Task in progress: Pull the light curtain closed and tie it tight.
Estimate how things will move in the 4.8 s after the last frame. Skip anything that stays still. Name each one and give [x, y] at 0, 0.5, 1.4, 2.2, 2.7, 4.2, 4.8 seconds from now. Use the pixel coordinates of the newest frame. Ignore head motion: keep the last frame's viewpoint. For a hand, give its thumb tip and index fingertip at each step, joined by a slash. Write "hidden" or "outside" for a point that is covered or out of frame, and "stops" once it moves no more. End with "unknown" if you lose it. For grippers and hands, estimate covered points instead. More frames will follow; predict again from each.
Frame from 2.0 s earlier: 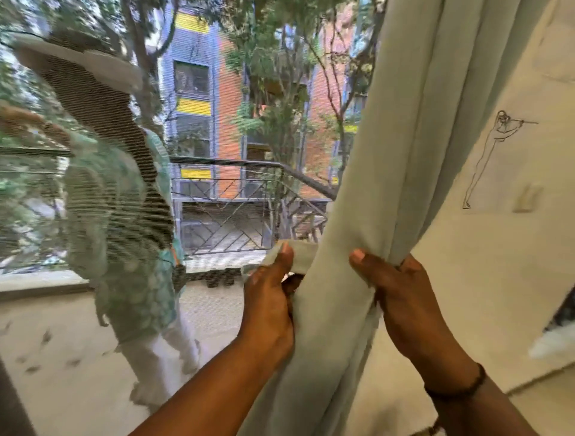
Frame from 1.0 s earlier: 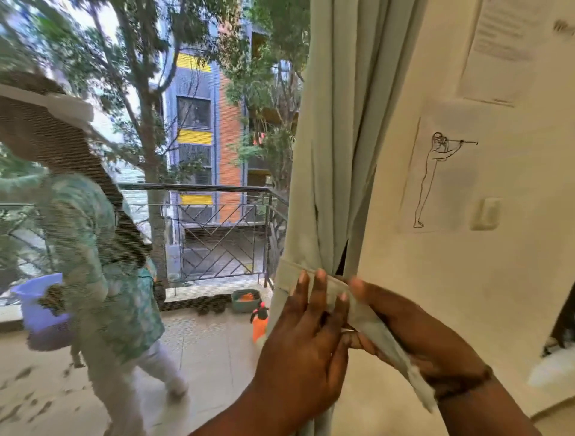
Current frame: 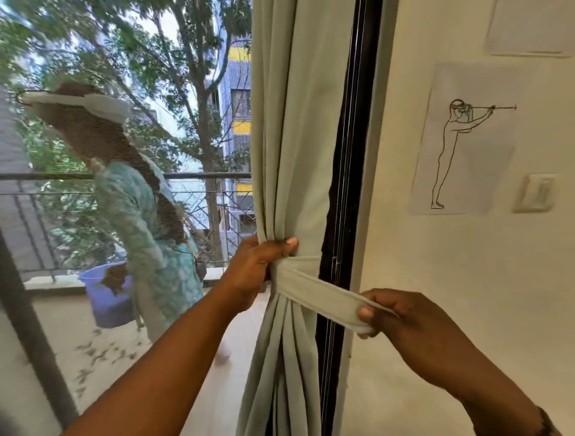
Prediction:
light green curtain: [289, 216] [309, 219] [289, 209] [294, 213] [345, 221] [324, 210] [328, 215]
light green fabric tieback: [319, 295] [329, 317] [296, 305] [295, 309] [339, 309] [338, 292] [316, 300]
left hand: [294, 248]/[300, 239] [329, 241]/[329, 229] [266, 322]/[294, 267] [285, 259]/[279, 254] [310, 296]/[325, 264] [337, 276]/[309, 289] [351, 249]/[364, 265]
right hand: [352, 300]/[348, 316] [339, 337]/[336, 361] unknown

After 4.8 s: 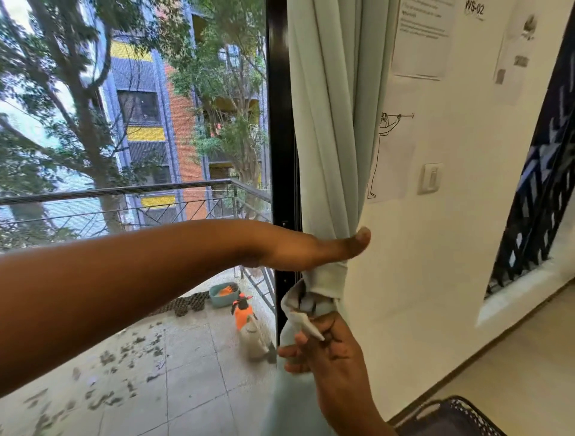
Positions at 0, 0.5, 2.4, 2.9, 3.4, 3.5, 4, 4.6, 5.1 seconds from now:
light green curtain: [330, 211] [313, 215] hidden hidden [288, 207] [295, 199] [288, 222] [272, 233] [293, 259]
light green fabric tieback: [314, 292] [325, 284] [282, 249] [275, 244] [270, 241] [277, 251] stops
left hand: [367, 236]/[361, 250] [359, 292]/[325, 305] [353, 271]/[313, 278] [313, 240]/[294, 273] [253, 274]/[239, 287] [252, 275]/[234, 265] [285, 292]/[278, 269] [262, 324]/[262, 314] [285, 333]/[285, 328]
right hand: [299, 329]/[297, 327] [322, 298]/[314, 300] unknown

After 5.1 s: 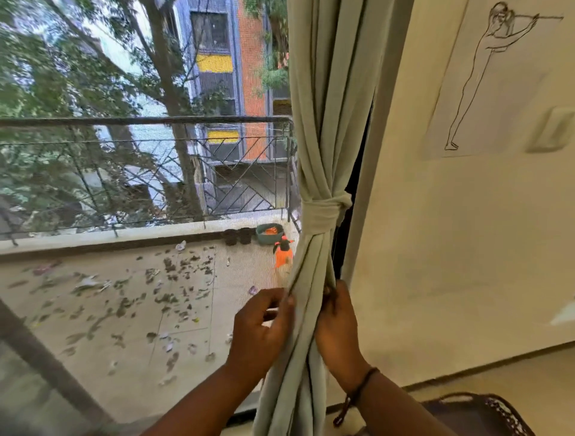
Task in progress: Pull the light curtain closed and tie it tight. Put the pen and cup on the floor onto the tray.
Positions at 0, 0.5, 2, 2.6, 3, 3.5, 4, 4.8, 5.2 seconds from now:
light green curtain: [322, 216] [327, 252] [303, 241] [282, 124] [268, 104] [284, 99] [305, 106] [315, 277] [395, 374]
left hand: [293, 300]/[297, 292] [295, 281]/[306, 299] [258, 284]/[260, 289] [262, 116]/[270, 114] [244, 111]/[252, 125] [224, 110]/[242, 119] [288, 168]/[284, 162] [283, 385]/[285, 380] outside
right hand: [314, 291]/[313, 289] [327, 314]/[330, 306] [336, 312]/[337, 318] [295, 124]/[297, 141] [268, 80]/[279, 126] [330, 101]/[328, 132] [293, 153]/[300, 161] [228, 340]/[238, 344] outside/[346, 429]

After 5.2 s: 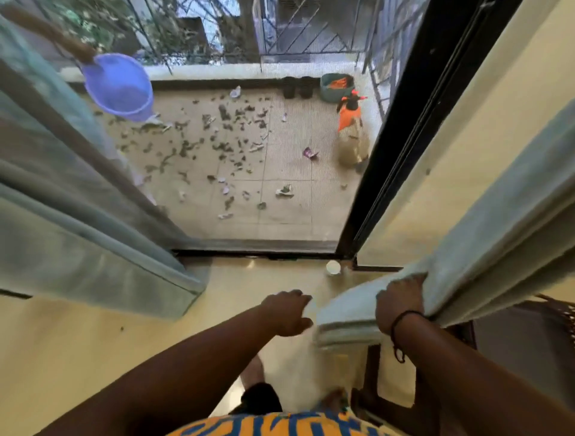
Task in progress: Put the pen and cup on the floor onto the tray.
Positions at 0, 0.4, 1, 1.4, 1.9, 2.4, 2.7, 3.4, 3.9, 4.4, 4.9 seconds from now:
light green curtain: [476, 261] [452, 309] [373, 291] [369, 301] [362, 288] stops
green pen: hidden hidden hidden hidden [282, 256] [285, 258] [282, 268] [264, 304] [259, 311] [333, 424] outside
white paper cup: [333, 268] [333, 268] [333, 268] [333, 268] [333, 268] [331, 267] [331, 266] [292, 324] [309, 329] outside outside
left hand: [312, 320]/[309, 293] [277, 298]/[272, 282] [245, 265]/[243, 259] [265, 275]/[264, 268] [274, 272]/[274, 263] [274, 271]/[276, 260] [277, 270]/[277, 261] [260, 312]/[256, 312] [256, 319]/[253, 325] [338, 434]/[334, 427] outside
right hand: [386, 302]/[388, 292] [403, 334]/[411, 320] [335, 301]/[345, 304] [328, 305]/[338, 304] [326, 282]/[334, 278] [326, 276]/[336, 264] [325, 271]/[338, 259] [288, 333]/[294, 315] [305, 345]/[312, 313] outside/[434, 424] outside

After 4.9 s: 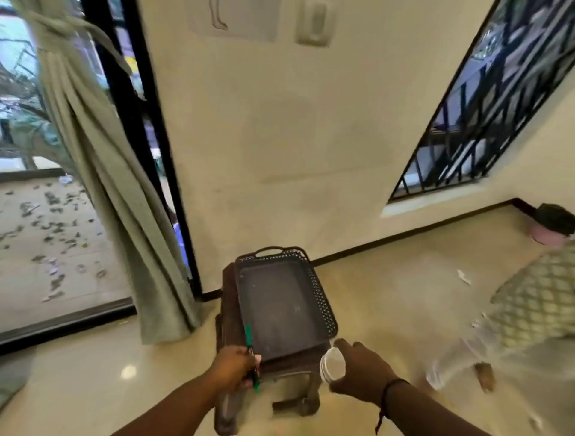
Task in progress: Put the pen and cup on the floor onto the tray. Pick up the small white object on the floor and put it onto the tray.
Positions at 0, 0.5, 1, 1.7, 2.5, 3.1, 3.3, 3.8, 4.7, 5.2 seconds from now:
green pen: [252, 356] [287, 342] [291, 310] [304, 302] hidden hidden hidden hidden hidden hidden
white paper cup: [333, 366] [358, 337] [323, 304] [319, 309] hidden hidden hidden hidden hidden hidden
pale blue-green curtain: [9, 394] [9, 394] [9, 394] [9, 394] [9, 394] [9, 394] [9, 394] outside outside outside
left hand: [258, 362]/[255, 365] [293, 344]/[289, 344] [297, 312]/[292, 309] [303, 329]/[298, 336] [120, 425]/[105, 428] outside outside outside outside outside
right hand: [327, 381]/[333, 345] [352, 352]/[355, 325] [321, 316]/[321, 296] [317, 314]/[318, 301] [203, 323]/[192, 307] outside outside outside outside outside

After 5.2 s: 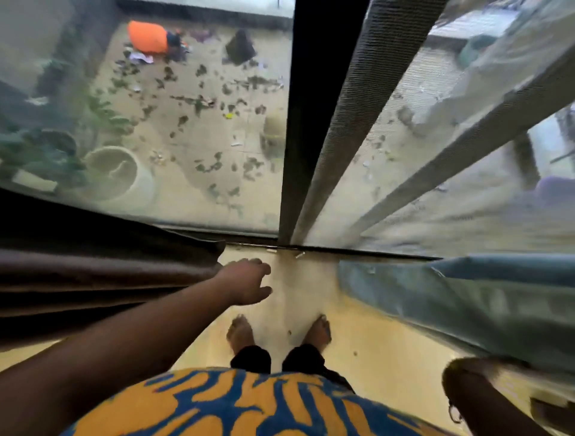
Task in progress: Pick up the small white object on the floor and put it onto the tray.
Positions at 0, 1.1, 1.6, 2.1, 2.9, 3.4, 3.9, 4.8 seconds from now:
pale blue-green curtain: [476, 301] [361, 281] [365, 288] stops
small white object: [271, 251] [271, 251] [271, 251] [269, 269] [266, 304] [259, 372] outside hidden
small white object: [300, 255] [300, 255] [300, 255] [295, 278] [286, 321] [310, 374] outside outside
left hand: [272, 287]/[269, 267] [265, 276]/[264, 264] [268, 267]/[270, 254] [267, 261]/[275, 247] [264, 313]/[262, 301] [259, 369]/[262, 353] outside outside
right hand: [508, 413]/[511, 433] [306, 278]/[312, 271] [300, 279]/[299, 279] [299, 262]/[299, 257] [287, 324]/[287, 320] [308, 372]/[305, 363] outside outside

